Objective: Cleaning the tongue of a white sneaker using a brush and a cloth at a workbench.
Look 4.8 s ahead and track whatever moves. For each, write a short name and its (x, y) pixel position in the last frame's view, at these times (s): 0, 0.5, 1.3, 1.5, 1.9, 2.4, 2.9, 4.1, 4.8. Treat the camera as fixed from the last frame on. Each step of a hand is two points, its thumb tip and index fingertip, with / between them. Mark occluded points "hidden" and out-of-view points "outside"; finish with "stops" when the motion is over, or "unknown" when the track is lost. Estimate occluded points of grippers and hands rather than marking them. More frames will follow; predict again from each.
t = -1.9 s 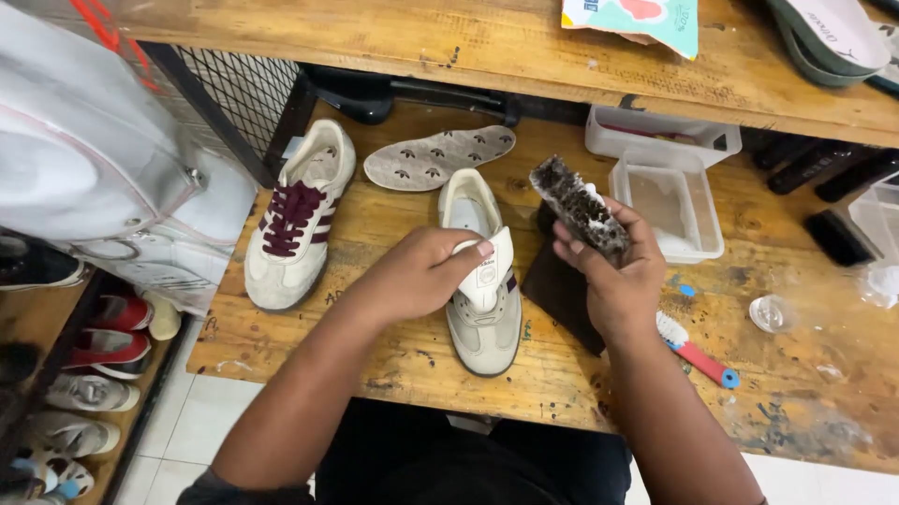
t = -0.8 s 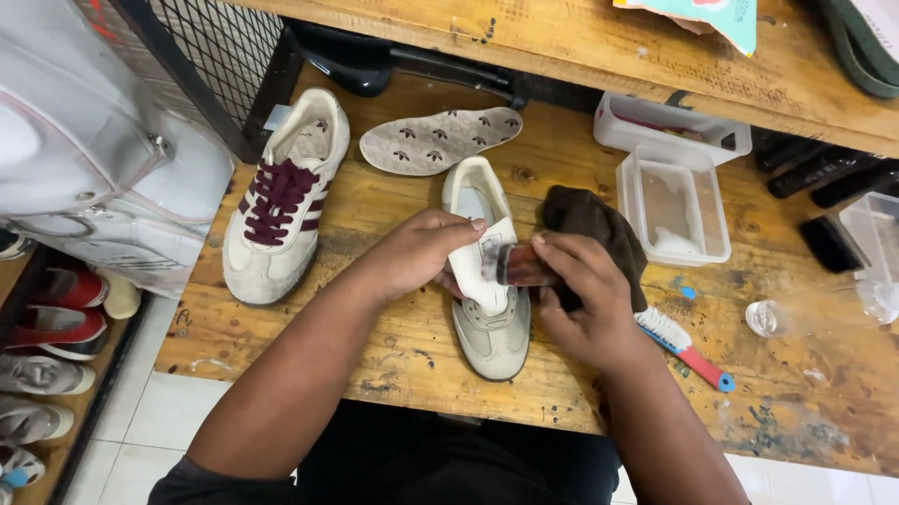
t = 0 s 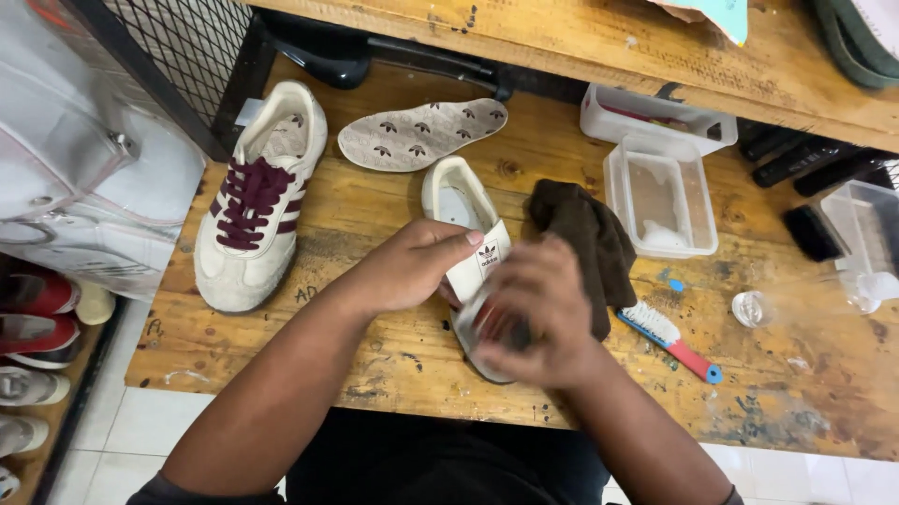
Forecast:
white sneaker without laces: (473, 264) (481, 270) (484, 267) (482, 258) (485, 266) (484, 259) (484, 251) (489, 237) (498, 265)
wooden bristle brush: (492, 316) (529, 261) (528, 265) (484, 320) (537, 251) (495, 293) (479, 305) (479, 292) (522, 277)
left hand: (473, 236)/(487, 259) (477, 237)/(494, 260) (485, 239)/(499, 263) (482, 239)/(494, 271) (487, 239)/(505, 262) (486, 239)/(503, 269) (479, 239)/(500, 269) (489, 250)/(513, 289) (485, 241)/(523, 251)
right hand: (470, 359)/(489, 301) (505, 284)/(530, 241) (509, 296)/(523, 266) (457, 370)/(470, 329) (509, 276)/(542, 235) (471, 329)/(489, 286) (438, 365)/(449, 332) (453, 354)/(466, 320) (496, 337)/(541, 260)

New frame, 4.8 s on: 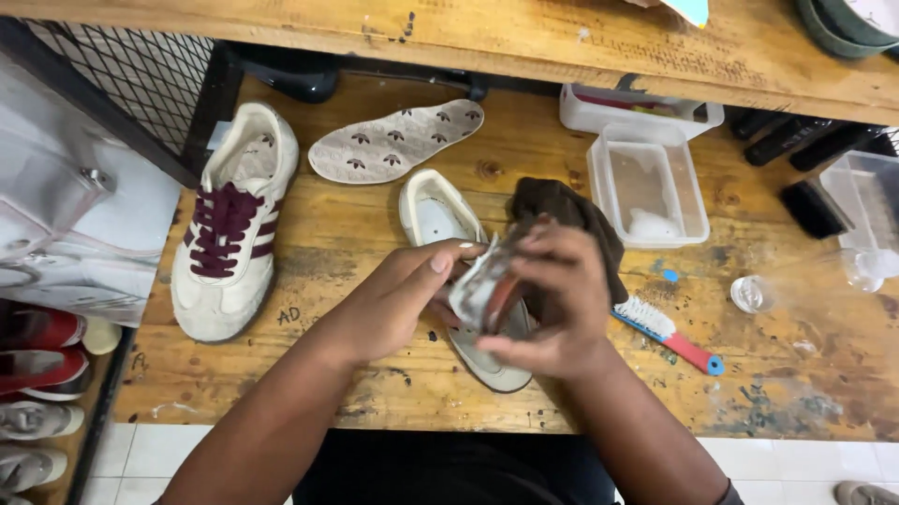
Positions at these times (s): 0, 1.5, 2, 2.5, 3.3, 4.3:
white sneaker without laces: (468, 278) (460, 252) (473, 278) (468, 263) (472, 250) (476, 250)
wooden bristle brush: (494, 288) (491, 285) (524, 260) (490, 314) (468, 332) (486, 303)
left hand: (448, 256)/(496, 259) (470, 273)/(499, 232) (459, 261)/(489, 226) (456, 255)/(485, 224) (463, 259)/(489, 222) (475, 258)/(502, 217)
right hand: (472, 352)/(512, 270) (459, 354)/(507, 247) (491, 308)/(544, 223) (483, 372)/(490, 292) (454, 392)/(461, 310) (473, 360)/(482, 292)

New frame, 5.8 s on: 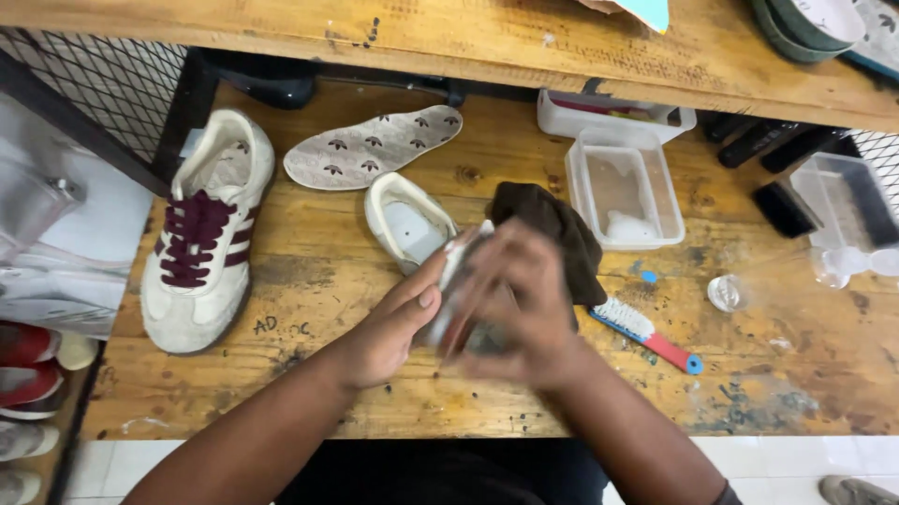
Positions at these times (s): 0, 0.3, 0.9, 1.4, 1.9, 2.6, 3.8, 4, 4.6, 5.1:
white sneaker without laces: (440, 252) (440, 254) (439, 255) (440, 256) (446, 272) (448, 263) (440, 262) (447, 268) (444, 264) (436, 257)
wooden bristle brush: (459, 303) (463, 299) (458, 311) (466, 308) (514, 267) (461, 334) (452, 327) (510, 266) (512, 263) (452, 331)
left hand: (438, 291)/(476, 231) (433, 300)/(466, 239) (435, 301)/(474, 231) (447, 295)/(482, 231) (446, 268)/(468, 225) (441, 266)/(469, 229) (442, 268)/(477, 227) (442, 269)/(474, 227) (455, 290)/(473, 239) (453, 276)/(474, 230)
right hand: (441, 368)/(453, 303) (446, 366)/(459, 291) (448, 370)/(446, 304) (448, 369)/(456, 287) (484, 307)/(515, 242) (446, 389)/(453, 320) (426, 385)/(441, 317) (476, 320)/(506, 257) (482, 300)/(522, 236) (444, 376)/(448, 327)

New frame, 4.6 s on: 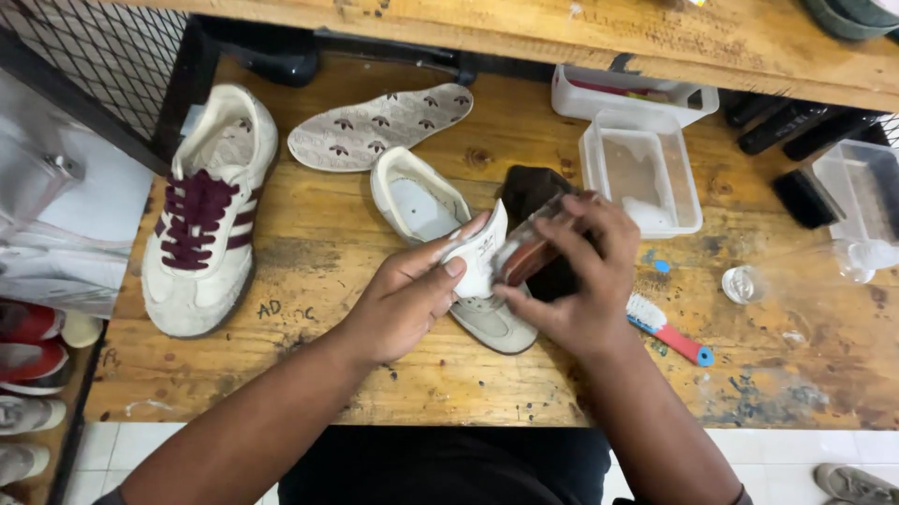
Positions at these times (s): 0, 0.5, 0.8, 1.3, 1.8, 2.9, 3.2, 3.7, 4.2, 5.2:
wooden bristle brush: (528, 252) (463, 320) (458, 314) (510, 264) (535, 240) (468, 304) (467, 298) (540, 246) (504, 300) (651, 237)
left hand: (469, 280)/(488, 227) (467, 266)/(490, 217) (465, 263)/(488, 215) (471, 269)/(498, 219) (458, 274)/(488, 227) (443, 289)/(507, 218) (435, 287)/(494, 219) (442, 281)/(491, 219) (435, 267)/(481, 214) (457, 261)/(481, 221)
right hand: (496, 289)/(540, 224) (454, 367)/(459, 317) (453, 366)/(456, 315) (458, 318)/(497, 253) (467, 334)/(486, 280) (436, 385)/(444, 325) (431, 378)/(446, 313) (501, 278)/(542, 213) (477, 342)/(488, 281) (608, 287)/(693, 208)

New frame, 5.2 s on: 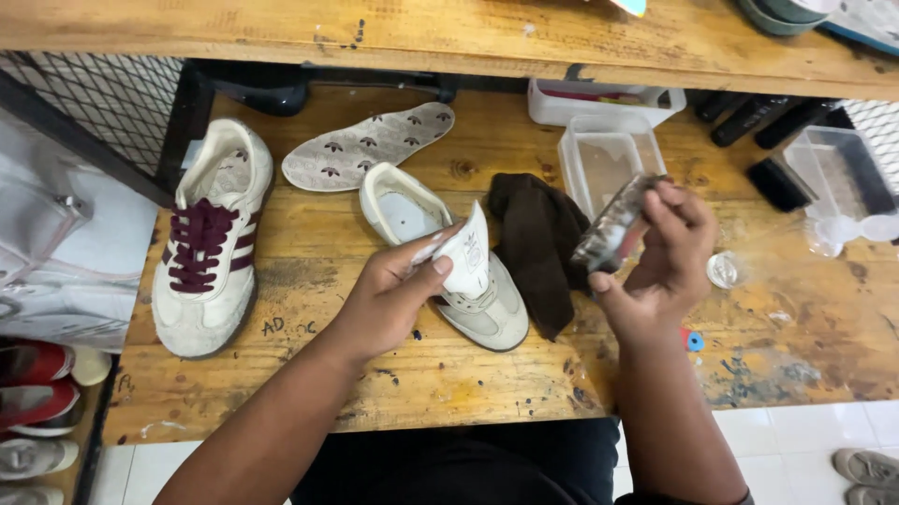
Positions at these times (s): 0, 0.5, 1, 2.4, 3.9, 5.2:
white sneaker without laces: (448, 258) (448, 262) (447, 268) (431, 264) (436, 259) (451, 260)
wooden bristle brush: (615, 226) (677, 258) (667, 260) (635, 262) stops
dark brown cloth: (535, 244) (535, 244) (535, 244) (551, 195) (474, 283) (506, 201)
left hand: (445, 264)/(465, 226) (443, 264)/(461, 227) (443, 262)/(468, 232) (428, 253)/(460, 231) (418, 242)/(455, 240) (423, 236)/(457, 230)
right hand: (585, 276)/(655, 197) (655, 280)/(701, 256) (623, 272)/(678, 255) (567, 216)/(603, 166) (514, 303)/(489, 315) (519, 235)/(517, 200)

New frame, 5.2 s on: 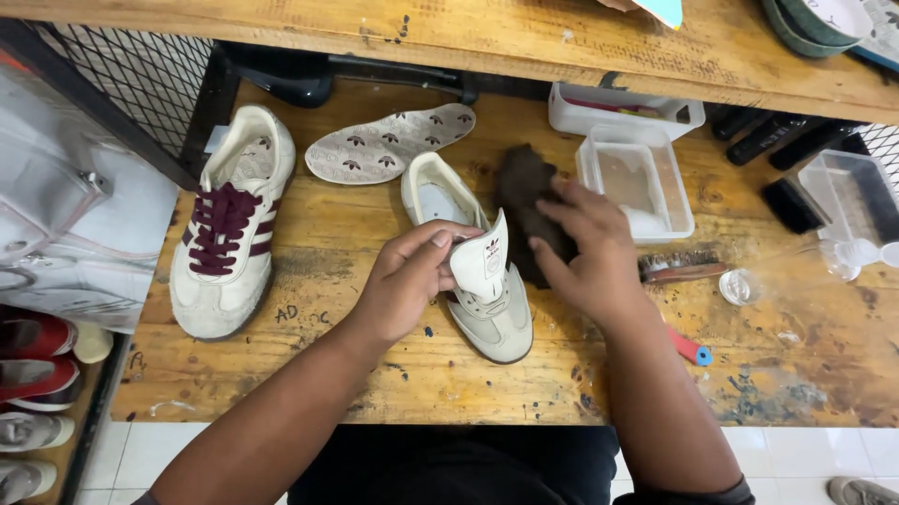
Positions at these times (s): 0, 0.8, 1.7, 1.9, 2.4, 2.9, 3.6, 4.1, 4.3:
wooden bristle brush: (683, 267) (683, 267) (683, 267) (683, 267) (683, 267) (683, 267) (683, 267) (665, 270) (658, 272)
left hand: (447, 233)/(480, 229) (458, 276)/(474, 240) (473, 287)/(497, 277) (472, 313)/(486, 265) (469, 316)/(475, 280) (472, 307)/(487, 276) (474, 277)/(481, 276) (474, 271)/(470, 276) (474, 270)/(475, 273)
right hand: (539, 239)/(540, 203) (538, 253)/(549, 221) (496, 311)/(507, 276) (493, 313)/(508, 282) (491, 307)/(512, 291) (493, 301)/(511, 285) (690, 235)/(699, 232) (630, 280)/(692, 266) (623, 275)/(677, 270)

